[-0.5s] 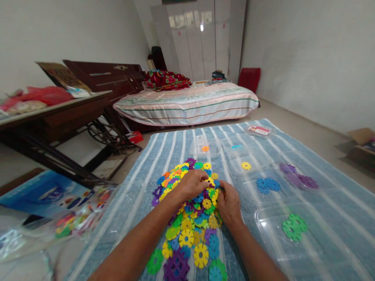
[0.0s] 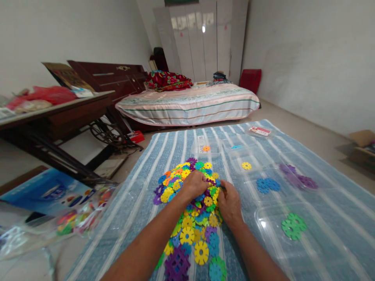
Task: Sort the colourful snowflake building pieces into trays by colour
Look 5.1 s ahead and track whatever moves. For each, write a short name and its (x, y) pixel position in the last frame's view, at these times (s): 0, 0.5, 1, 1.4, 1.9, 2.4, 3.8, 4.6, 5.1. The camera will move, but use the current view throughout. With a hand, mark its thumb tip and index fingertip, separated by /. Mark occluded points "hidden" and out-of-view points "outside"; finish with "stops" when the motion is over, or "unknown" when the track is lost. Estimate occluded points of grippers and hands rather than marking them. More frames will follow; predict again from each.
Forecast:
purple toothed ring piece: (206, 192) (241, 160) (289, 171) hidden hidden hidden hidden hidden hidden
purple square lattice piece: (177, 265) (177, 265) (177, 265) (177, 265) (175, 274) outside (183, 232) (185, 242) (185, 242)
teal snowflake piece: (216, 273) (216, 273) (216, 273) (216, 273) (216, 273) (216, 273) hidden (229, 228) (231, 147)
left hand: (206, 184)/(204, 187) (242, 156)/(239, 158) (236, 168)/(234, 170) (187, 206)/(188, 206) (179, 269)/(179, 255) outside/(188, 260) (181, 238)/(176, 223) (171, 228)/(166, 216) (167, 227)/(162, 215)
right hand: (222, 191)/(219, 182) (224, 188)/(217, 181) (224, 188)/(219, 181) (224, 189)/(221, 183) (223, 191)/(221, 184) (223, 191)/(221, 186) (220, 254)/(218, 251) (226, 227)/(229, 240) (230, 146)/(234, 153)

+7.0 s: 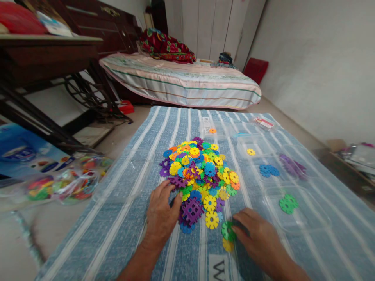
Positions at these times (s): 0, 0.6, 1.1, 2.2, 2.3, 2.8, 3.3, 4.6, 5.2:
green round piece: (229, 231) (227, 230) (292, 204) stops
small purple snowflake piece: (219, 205) (219, 205) (219, 205) (221, 206) (232, 203) hidden hidden hidden hidden
yellow snowflake piece: (210, 203) (210, 203) (210, 203) (210, 203) (210, 203) (210, 203) (210, 204) (260, 147) (260, 147)
yellow snowflake piece: (212, 219) (212, 219) (212, 219) (212, 219) (212, 219) (212, 219) (212, 219) (211, 222) (217, 207)
right hand: (236, 226)/(233, 226) (235, 233)/(231, 233) (283, 202)/(282, 199) (228, 208)/(228, 214) (241, 201)/(240, 208) (284, 180)/(282, 179) (220, 209)/(215, 200) (213, 228)/(212, 223) (224, 204)/(223, 211)

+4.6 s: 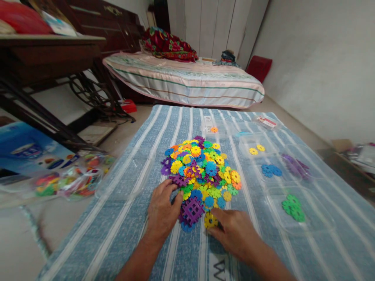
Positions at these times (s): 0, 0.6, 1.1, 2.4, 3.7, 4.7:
yellow snowflake piece: (211, 221) (218, 206) (259, 147) stops
right hand: (213, 227)/(212, 222) (224, 204)/(223, 210) (242, 189)/(238, 190) (229, 202)/(226, 200) (228, 193)/(227, 191) (228, 208)/(225, 212)

